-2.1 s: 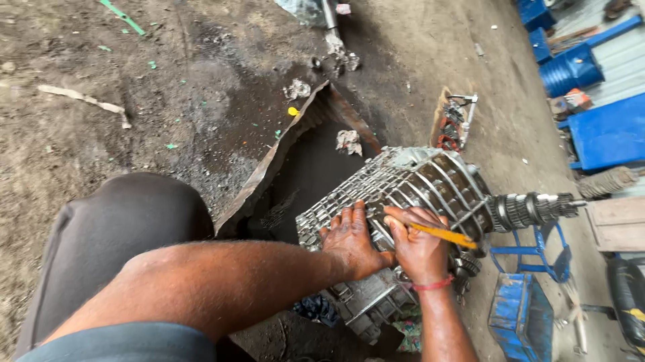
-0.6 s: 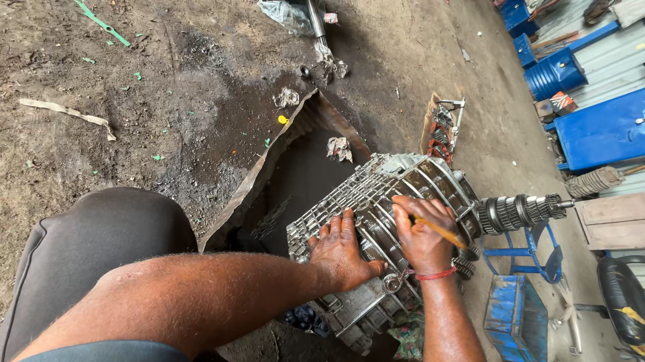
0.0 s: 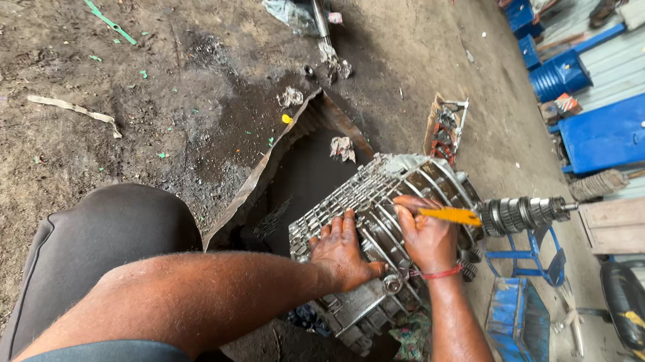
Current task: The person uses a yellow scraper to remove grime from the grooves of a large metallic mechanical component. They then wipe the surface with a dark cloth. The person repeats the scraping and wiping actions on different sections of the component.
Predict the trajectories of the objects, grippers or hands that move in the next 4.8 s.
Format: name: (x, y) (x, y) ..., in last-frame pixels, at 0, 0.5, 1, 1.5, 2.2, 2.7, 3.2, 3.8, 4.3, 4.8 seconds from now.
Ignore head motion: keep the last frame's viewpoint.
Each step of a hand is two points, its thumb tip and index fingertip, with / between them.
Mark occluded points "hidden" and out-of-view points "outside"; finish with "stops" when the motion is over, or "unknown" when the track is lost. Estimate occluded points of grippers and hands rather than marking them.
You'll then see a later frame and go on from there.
yellow scraper blade: (439, 213) (437, 236) (438, 210) (433, 211) (454, 219) (446, 217) (443, 205) (461, 231) (418, 227) (452, 253)
right hand: (397, 208)/(395, 204) (400, 207)/(398, 198) (397, 209)/(396, 203) (397, 206)/(396, 200) (411, 207)/(412, 198) (409, 199)/(409, 193) (410, 204)/(407, 195) (410, 201)/(410, 193) (409, 209)/(411, 205) (415, 214)/(417, 208)

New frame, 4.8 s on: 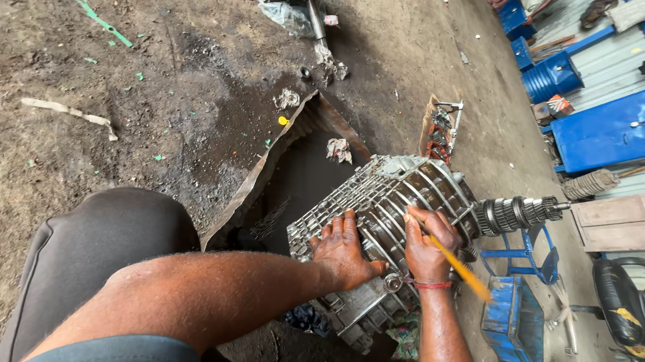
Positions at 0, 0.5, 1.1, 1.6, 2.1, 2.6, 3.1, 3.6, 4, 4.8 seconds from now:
yellow scraper blade: (447, 255) (457, 261) (434, 259) (438, 259) (423, 220) (453, 222) (458, 217) (445, 236) (517, 243) (505, 237)
left hand: (385, 271)/(347, 210) (383, 273)/(345, 213) (384, 270)/(344, 209) (382, 280)/(343, 214) (377, 278)/(339, 214) (379, 279)/(341, 215) (381, 278)/(342, 214) (379, 277)/(340, 215) (376, 274)/(338, 213) (372, 274)/(335, 214)
right hand: (411, 217)/(413, 211) (416, 220)/(417, 213) (415, 220)/(414, 213) (422, 231)/(423, 222) (410, 211)/(407, 201) (408, 207)/(406, 201) (416, 202)/(417, 194) (409, 213)/(408, 205) (458, 210)/(463, 201) (461, 217)/(461, 209)

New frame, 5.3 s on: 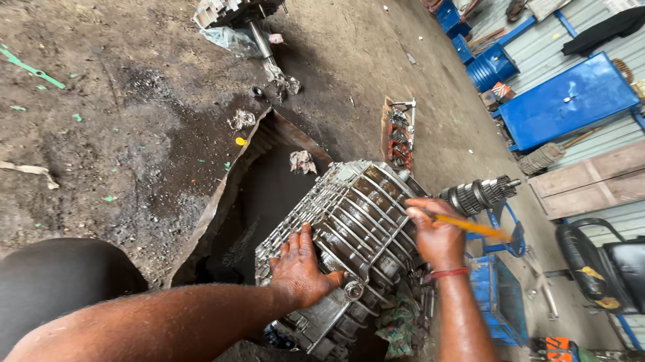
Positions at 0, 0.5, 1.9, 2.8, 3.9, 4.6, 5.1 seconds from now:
yellow scraper blade: (459, 223) (471, 246) (493, 234) (439, 148) (450, 205) (426, 193) (438, 170)
ribbed metal gearbox housing: (345, 245) (352, 241) (370, 244) (388, 218) (355, 203) (351, 210) (361, 202)
left hand: (344, 278)/(303, 223) (350, 274)/(315, 215) (387, 210)/(386, 166) (342, 201)/(311, 160) (268, 151)/(251, 126) (266, 141)/(268, 148) (284, 162)/(268, 157)
right hand: (411, 208)/(411, 203) (418, 211)/(417, 205) (434, 210)/(426, 204) (381, 145)/(371, 152) (421, 217)/(415, 210) (390, 207)/(380, 228) (401, 196)/(391, 206)

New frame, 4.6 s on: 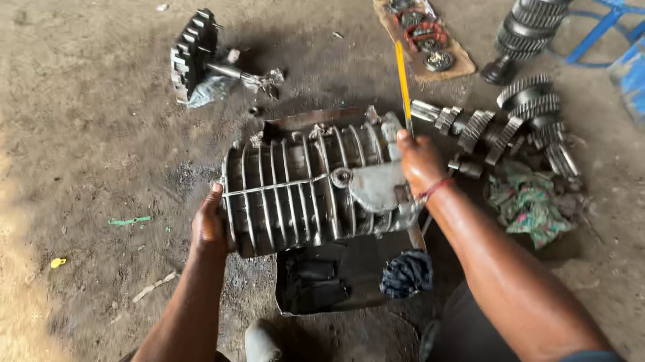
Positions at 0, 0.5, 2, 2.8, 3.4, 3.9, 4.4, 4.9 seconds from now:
yellow scraper blade: (405, 96) (404, 54) (473, 77) (276, 281) stops
ribbed metal gearbox housing: (321, 186) (341, 162) (333, 148) (322, 144) (328, 142) stops
dark cloth: (406, 275) (406, 275) (406, 275) (392, 279) (353, 240) (355, 231) (344, 179) (273, 123)
left hand: (217, 177)/(237, 172) (261, 170)/(257, 169) (315, 165)/(285, 124) (317, 172)/(278, 130) (318, 175)/(282, 135) (316, 171)/(277, 130) (316, 156)/(298, 149) (316, 162)/(290, 137)
right hand: (401, 126)/(406, 154) (405, 105)/(406, 121) (463, 101)/(460, 112) (392, 274)/(383, 259) (357, 242)/(353, 229) (363, 239)/(363, 218) (346, 167)/(341, 155) (287, 118)/(277, 110)

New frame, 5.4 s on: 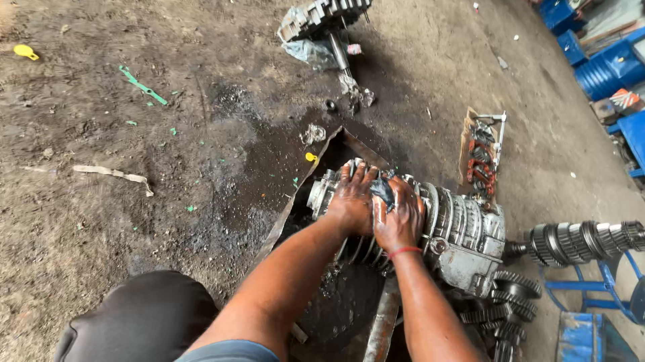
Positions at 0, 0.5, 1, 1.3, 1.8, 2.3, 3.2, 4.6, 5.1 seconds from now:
dark cloth: (383, 192) (377, 185) (374, 187) (350, 225) (367, 188) (348, 223) (346, 173) (385, 254) (364, 278)
left hand: (380, 220)/(381, 181) (363, 251)/(364, 210) (369, 266)/(326, 209) (361, 257)/(328, 211) (373, 261)/(331, 209) (354, 235)/(332, 205) (364, 254)/(333, 208) (406, 213)/(394, 193) (397, 231)/(395, 190)
right hand: (378, 203)/(389, 184) (372, 185)/(389, 163) (365, 192)/(372, 183) (356, 228)/(366, 202) (369, 155)/(375, 158) (348, 228)/(363, 201) (343, 183)/(357, 167) (347, 248)/(366, 222) (332, 286)/(351, 245)

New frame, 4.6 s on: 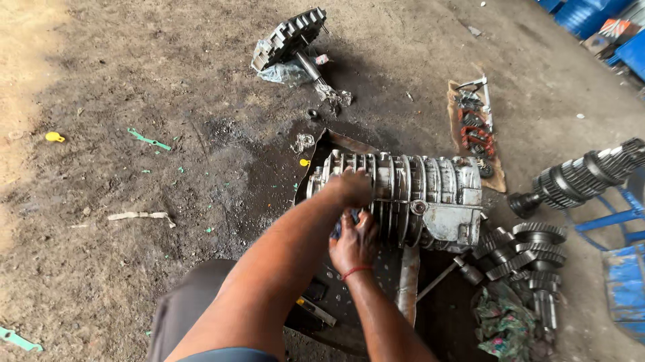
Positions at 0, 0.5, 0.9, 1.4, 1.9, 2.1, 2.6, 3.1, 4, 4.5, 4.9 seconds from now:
dark cloth: (345, 223) (329, 254) (349, 295) (354, 283) (355, 240) (348, 237) (335, 229) (336, 230) (341, 288) (384, 283) (409, 210)
left hand: (379, 189)/(368, 174) (374, 206)/(366, 170) (361, 200)/(360, 183) (375, 194)/(361, 180) (384, 190)/(365, 182) (383, 190)/(365, 178) (385, 198)/(363, 183) (381, 215)/(364, 174) (377, 215)/(360, 175) (341, 203)/(368, 163) (351, 213)/(362, 165)
right hand: (333, 232)/(344, 205) (332, 272)/(341, 231) (362, 304)/(362, 270) (343, 312)/(347, 291) (357, 247)/(362, 233) (322, 201)/(323, 190) (312, 250)/(319, 231) (305, 248)/(317, 231) (347, 292)/(363, 263) (403, 272)/(385, 270) (410, 206)/(429, 190)

